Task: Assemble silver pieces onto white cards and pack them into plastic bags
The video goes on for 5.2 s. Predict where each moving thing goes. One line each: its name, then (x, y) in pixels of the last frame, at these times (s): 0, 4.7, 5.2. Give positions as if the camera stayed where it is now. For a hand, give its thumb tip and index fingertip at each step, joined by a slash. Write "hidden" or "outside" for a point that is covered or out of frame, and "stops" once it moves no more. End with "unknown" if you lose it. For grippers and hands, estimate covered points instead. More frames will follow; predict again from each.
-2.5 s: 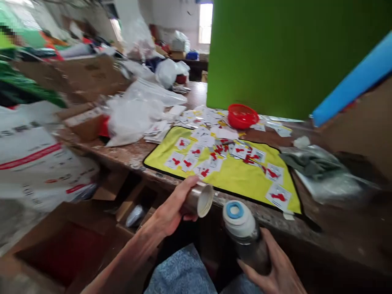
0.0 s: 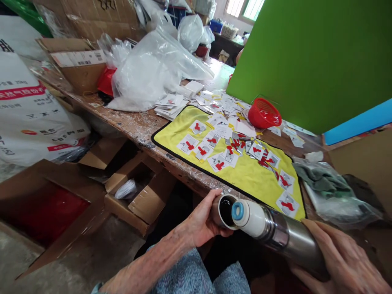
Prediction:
steel thermos flask: (282, 234) (324, 118) (324, 118)
steel thermos lid cup: (225, 212) (303, 148) (300, 146)
left hand: (220, 189)/(230, 205) (268, 178)/(272, 194) unknown
right hand: (299, 250)/(299, 218) (294, 151)/(300, 138) (296, 141)/(302, 146)

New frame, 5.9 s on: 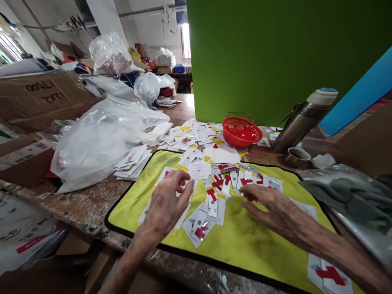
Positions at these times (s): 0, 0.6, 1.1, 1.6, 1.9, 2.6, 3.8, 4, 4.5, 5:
white card with silver piece and red tab: (215, 207) (215, 207) (218, 209) (215, 208) (216, 209) (242, 219) (257, 243) stops
small white and clear plastic bag: (225, 155) (225, 155) (225, 155) (225, 155) (225, 155) (225, 155) (225, 155) (225, 155) (218, 154) (216, 146)
left hand: (194, 186)/(194, 191) (204, 225)/(201, 216) (212, 207)/(206, 200) (211, 208)/(206, 202) (212, 209)/(207, 202) (198, 198)/(203, 204) (211, 166)/(212, 163) (208, 168)/(209, 165) (209, 168)/(210, 165) (212, 151)/(209, 156)
right hand: (246, 203)/(240, 197) (240, 233)/(230, 219) (224, 208)/(223, 197) (213, 194)/(215, 193) (211, 194)/(216, 195) (230, 202)/(241, 201) (257, 193)/(253, 200) (227, 157)/(223, 155) (221, 149)/(218, 147) (222, 136)/(220, 140)

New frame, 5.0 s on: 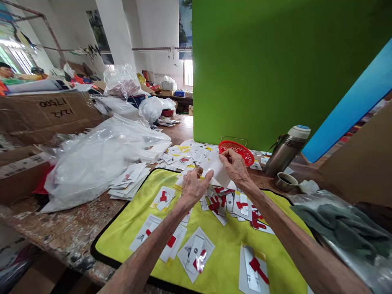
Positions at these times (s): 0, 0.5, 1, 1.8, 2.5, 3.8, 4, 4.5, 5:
small white and clear plastic bag: (214, 169) (210, 237) hidden hidden outside hidden outside outside outside
left hand: (210, 173)/(207, 177) (204, 209)/(201, 207) (195, 271)/(190, 276) outside outside outside outside outside outside
right hand: (219, 159)/(218, 163) (215, 209)/(223, 220) (196, 270)/outside outside outside outside (276, 283)/(275, 291) (251, 261)/(263, 266) (249, 259)/(253, 265)

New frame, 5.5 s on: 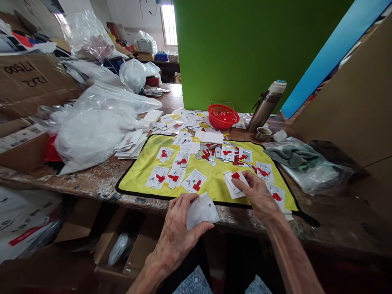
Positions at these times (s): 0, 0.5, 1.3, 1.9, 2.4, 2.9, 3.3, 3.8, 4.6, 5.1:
white card with silver piece and red tab: (236, 183) (234, 209) (219, 198) (209, 203) (205, 231) (203, 244) (203, 245) (212, 222) (235, 199) (235, 202)
small white and clear plastic bag: (202, 212) (209, 206) (210, 198) (208, 201) (208, 227) (207, 240) (207, 243) (213, 216) (237, 190) (236, 197)
left hand: (207, 223)/(200, 200) (212, 223)/(209, 193) (212, 215)/(207, 189) (214, 217)/(212, 193) (214, 207)/(210, 213) (217, 216)/(209, 223) (215, 212)/(206, 219) (217, 194)/(209, 203) (203, 137)/(203, 135) (201, 128)/(203, 130)
right hand: (231, 179)/(236, 181) (227, 209)/(229, 206) (219, 193)/(222, 196) (212, 201)/(214, 204) (215, 221)/(221, 222) (206, 231)/(219, 232) (205, 233)/(212, 232) (214, 201)/(221, 209) (239, 181)/(234, 181) (238, 160)/(235, 159)

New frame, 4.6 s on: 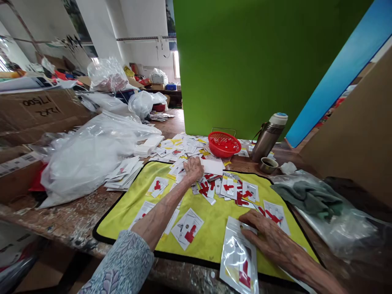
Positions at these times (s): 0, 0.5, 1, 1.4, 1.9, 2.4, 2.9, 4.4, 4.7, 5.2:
white card with silver piece and red tab: (239, 263) (239, 276) stops
small white and clear plastic bag: (239, 256) (239, 271) stops
small white and clear plastic bag: (211, 167) (213, 163) (206, 184) (203, 226) (199, 208) (208, 208) (210, 216) (206, 218) (206, 219) (226, 244)
left hand: (202, 167)/(202, 164) (200, 157)/(202, 160) (204, 171)/(204, 174) (209, 210)/(207, 208) (212, 220)/(209, 224) (206, 221)/(208, 230) (210, 225)/(206, 241) (212, 232)/(207, 246) (211, 238)/(208, 251) (217, 240)/(205, 216)
right hand: (243, 230)/(238, 227) (241, 202)/(237, 199) (213, 178)/(213, 183) (213, 214)/(224, 222) (211, 223)/(219, 239) (212, 221)/(211, 233) (222, 233)/(208, 224) (225, 244)/(211, 228) (227, 241)/(215, 238) (233, 244)/(231, 252)

